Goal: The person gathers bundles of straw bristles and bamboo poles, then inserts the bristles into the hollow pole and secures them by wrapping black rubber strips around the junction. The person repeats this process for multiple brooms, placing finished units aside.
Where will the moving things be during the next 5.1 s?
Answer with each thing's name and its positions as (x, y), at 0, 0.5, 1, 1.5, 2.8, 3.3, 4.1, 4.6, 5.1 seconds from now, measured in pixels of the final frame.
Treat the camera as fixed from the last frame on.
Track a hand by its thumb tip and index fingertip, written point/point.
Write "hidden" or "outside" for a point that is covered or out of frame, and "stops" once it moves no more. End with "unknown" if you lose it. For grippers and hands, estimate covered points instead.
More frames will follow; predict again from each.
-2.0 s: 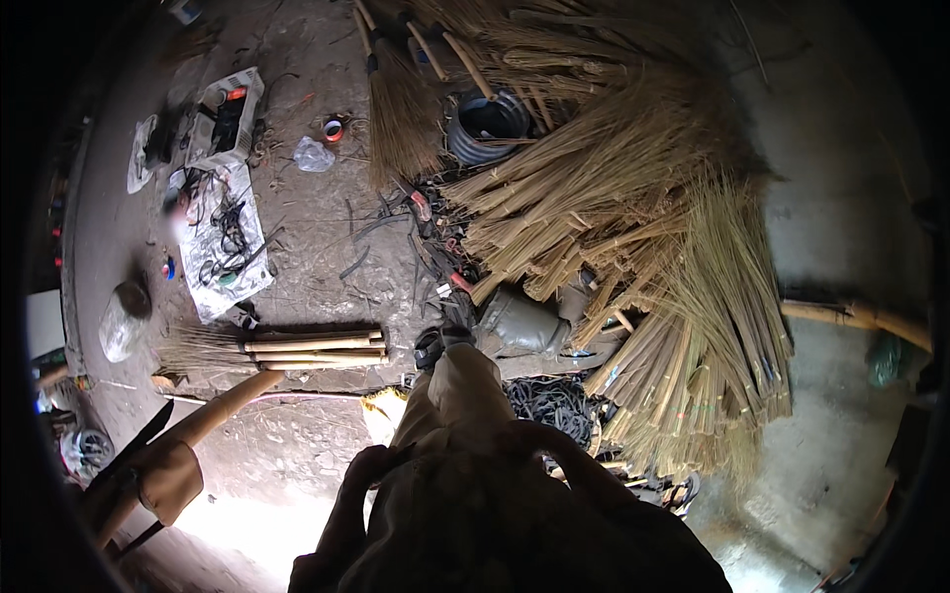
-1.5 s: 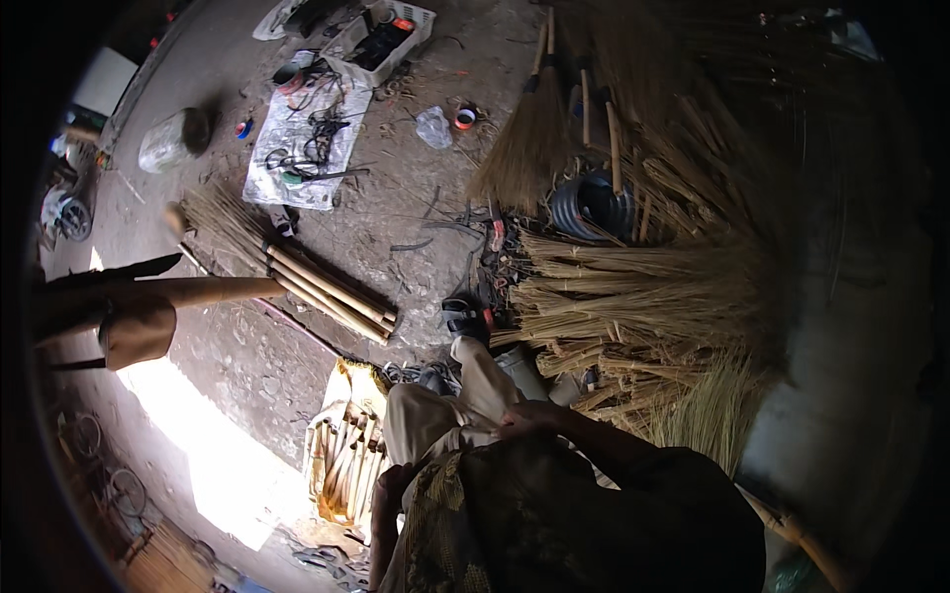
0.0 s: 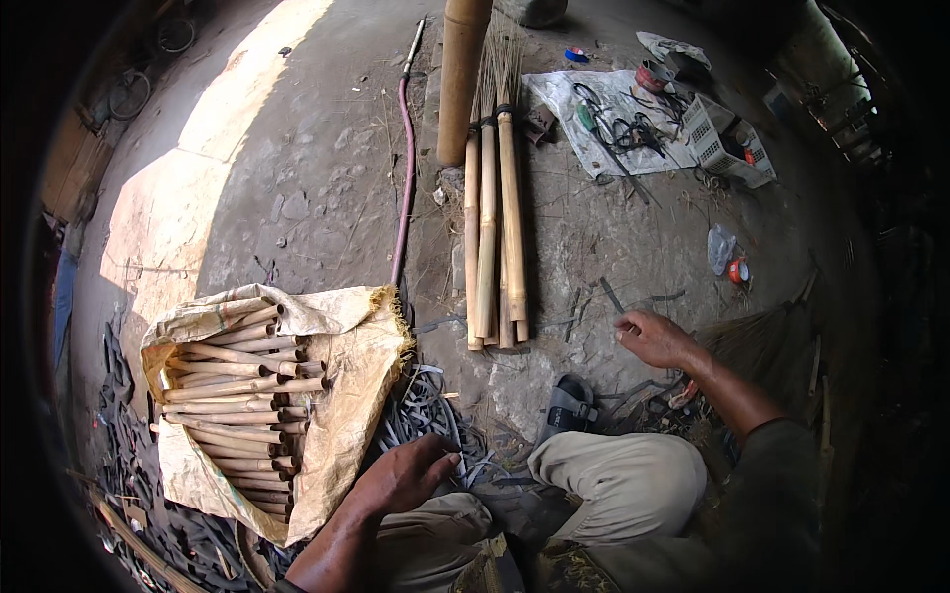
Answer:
thick straw bristle bundle: hidden (725, 530) (714, 553) (773, 553) (729, 313) (831, 504) hidden hidden (900, 396)
left hand: (454, 460)/(451, 454) (439, 469)/(430, 449) (461, 429)/(451, 410) (460, 413)/(453, 396) (713, 365)/(666, 293) (803, 404)/(776, 408) unknown
right hand: (617, 335)/(619, 326) (657, 487)/(641, 491) (682, 518)/(665, 514) (745, 513)/(737, 492) (635, 425)/(649, 396) (642, 417)/(668, 391) (611, 486)/(701, 382) (629, 520)/(693, 484) (820, 440)/(826, 360)

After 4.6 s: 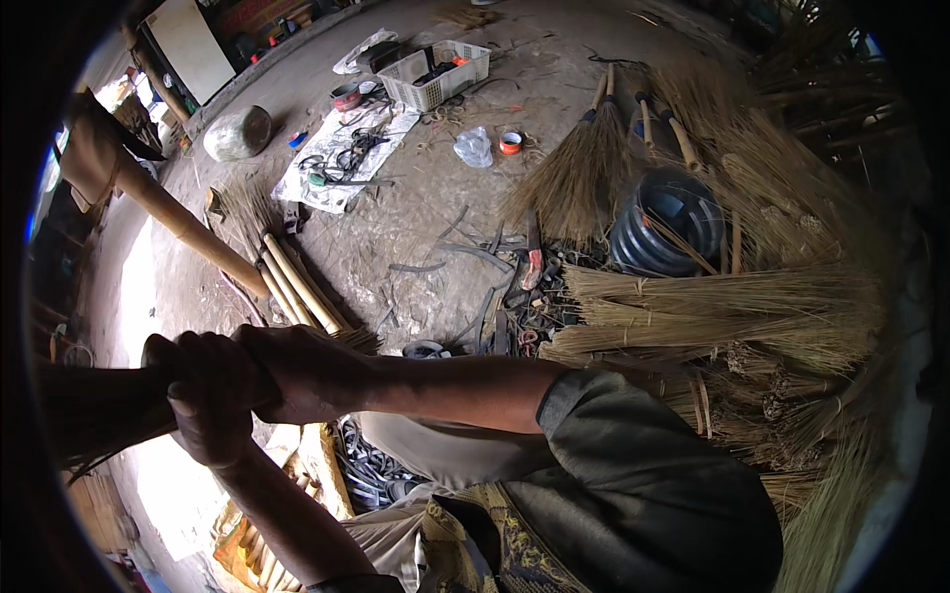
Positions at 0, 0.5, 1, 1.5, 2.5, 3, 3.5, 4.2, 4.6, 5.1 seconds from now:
thick straw bristle bundle: (126, 403) (307, 129) (268, 255) (183, 250) (134, 342) (230, 246) (315, 185) (375, 250) stops
red-handled knife: hidden hidden hidden hidden (473, 332) (350, 238) stops
left hand: (171, 428)/(182, 344) (334, 321)/(290, 288) (230, 472)/(217, 464) (246, 380)/(228, 377) (243, 415)/(233, 416) (302, 352)/(293, 355) (315, 403)/(300, 377) (263, 483)/(260, 479) (265, 492)/(263, 489) (267, 493)/(263, 489)
right hand: (258, 404)/(234, 364) (251, 274)/(263, 224) (546, 98)/(538, 102) (239, 411)/(218, 309) (491, 363)/(498, 349) (325, 335)/(322, 295) (410, 262)/(418, 261) (459, 277)/(467, 266) (456, 266)/(471, 254) (460, 279)/(476, 267)

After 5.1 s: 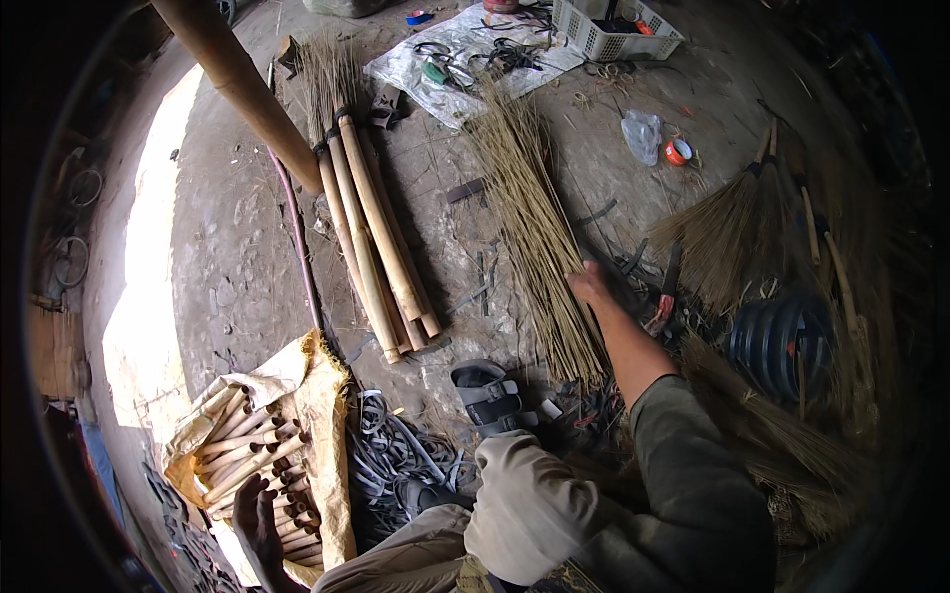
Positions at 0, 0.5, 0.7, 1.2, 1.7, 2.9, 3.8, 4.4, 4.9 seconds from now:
thin straw bristle bunch: hidden (570, 189) (573, 193) (582, 178) outside (311, 253) outside outside (199, 362)
left hand: (263, 492)/(255, 476) (257, 497)/(248, 478) (255, 507)/(244, 485) (298, 579)/(280, 541) outside/(302, 558) (445, 449)/(374, 396) outside outside (302, 511)/(311, 503)
right hand: (563, 273)/(582, 263) (589, 249)/(607, 236) (594, 250)/(602, 245) (608, 243)/(615, 239) (735, 219)/(724, 203) (347, 378)/(340, 376) outside/(315, 572) outside/(325, 577) (383, 452)/(406, 440)

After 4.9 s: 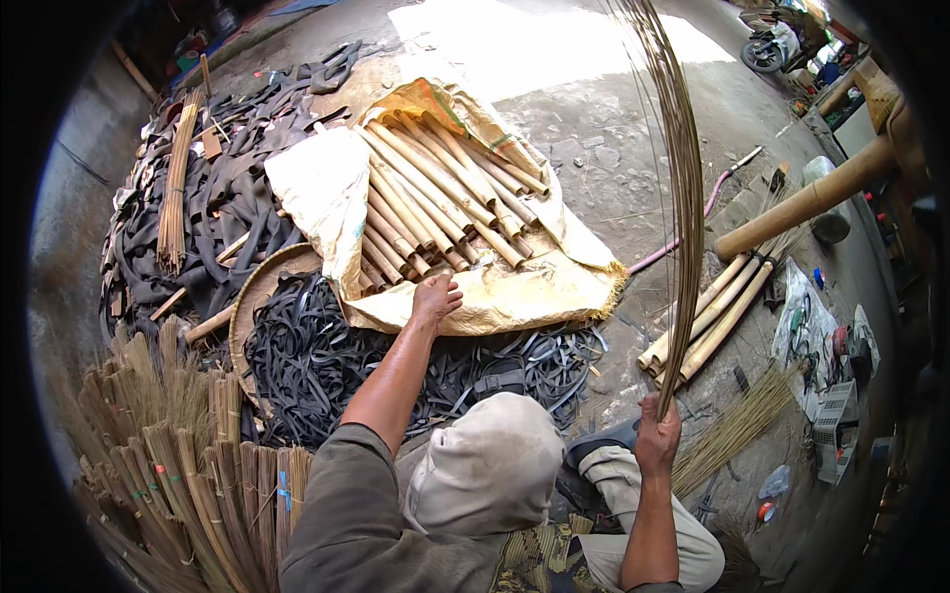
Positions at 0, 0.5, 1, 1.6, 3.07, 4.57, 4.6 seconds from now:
thin straw bristle bunch: (687, 208) (669, 223) (702, 203) (860, 402) (260, 311) (324, 461) (337, 463)
bamboo pole: hidden (399, 213) (401, 244) (586, 339) (498, 367) (540, 367) (548, 361)
left hand: (451, 270)/(451, 276) (421, 238)/(425, 251) (446, 317)/(441, 319) (418, 408)/(423, 387) (347, 359)/(371, 323) (443, 419)/(425, 388) (450, 424)/(433, 395)
right hand: (650, 396)/(644, 406) (644, 402)/(642, 412) (652, 398)/(646, 405) (751, 462)/(736, 452) (393, 356)/(391, 336) (446, 397)/(443, 386) (449, 400)/(449, 391)

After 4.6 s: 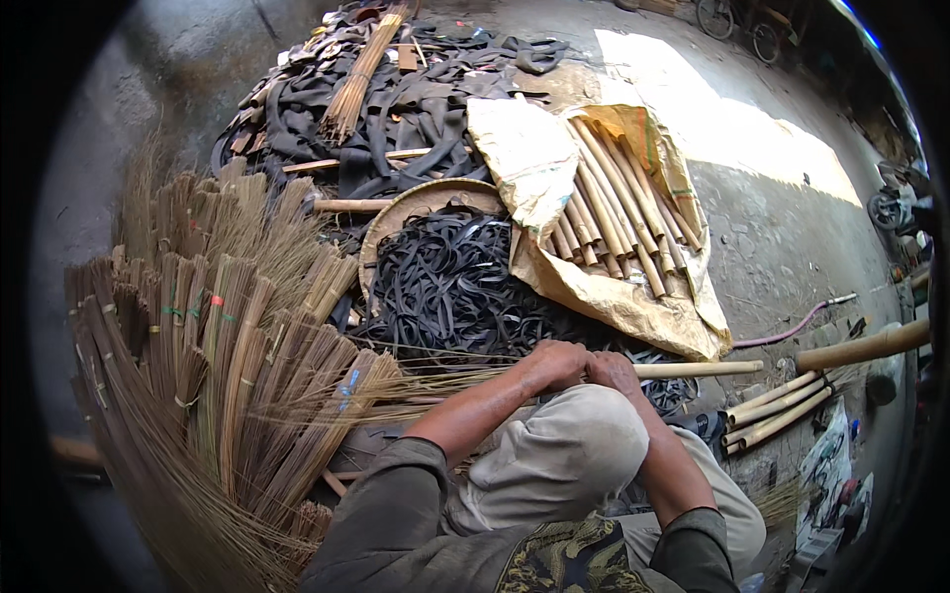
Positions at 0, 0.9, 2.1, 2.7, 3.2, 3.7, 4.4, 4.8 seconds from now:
thin straw bristle bunch: (442, 385) (592, 396) (591, 409) (597, 405) (593, 406) (589, 409) (591, 410) (418, 414)
bamboo pole: (690, 369) (682, 389) stops
left hand: (582, 392)/(573, 363) (584, 414)/(576, 414) (592, 425)/(585, 417) (589, 424)/(581, 417) (586, 422)/(578, 416) (581, 429)/(572, 419) (588, 429)/(577, 422) (583, 421)/(577, 413)
right hand: (585, 373)/(588, 366) (599, 397)/(581, 401) (602, 390)/(598, 393) (612, 405)/(614, 405) (608, 404)/(608, 399) (620, 417)/(593, 410) (617, 399)/(593, 396) (631, 390)/(658, 397)

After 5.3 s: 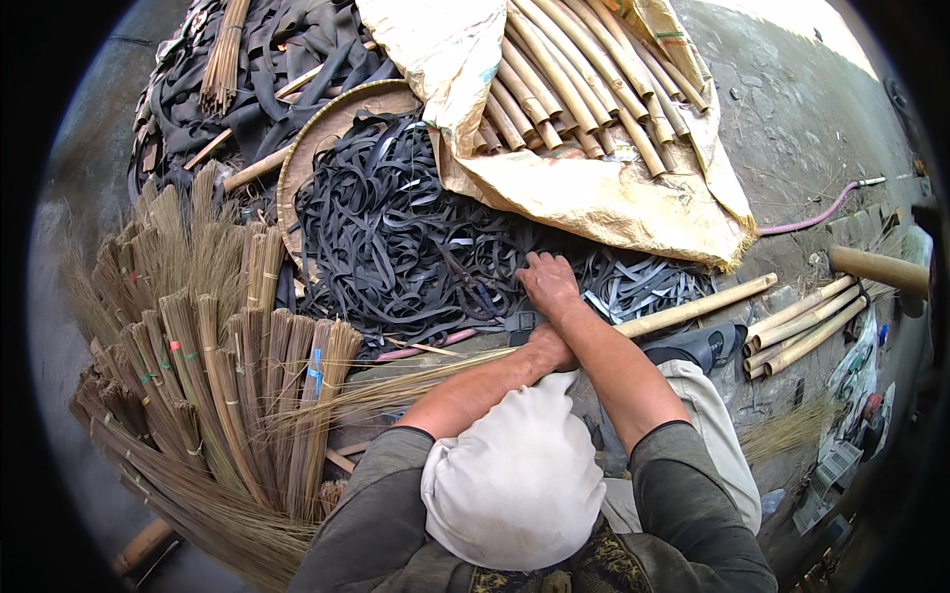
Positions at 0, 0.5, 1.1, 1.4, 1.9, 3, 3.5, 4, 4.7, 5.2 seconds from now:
black rubber strip: (520, 259) (582, 256) (701, 306) stops
black rubber strip: hidden hidden hidden hidden hidden (479, 280) (568, 247) (629, 278) hidden hidden
right hand: (530, 282)/(524, 279) (622, 271)/(614, 269) (619, 291)/(621, 273) (508, 273)/(507, 261) (621, 236)/(614, 220) (493, 292)/(492, 283) (603, 252)/(597, 248) (647, 286)/(653, 266) (469, 284)/(474, 285) (481, 279)/(485, 268)

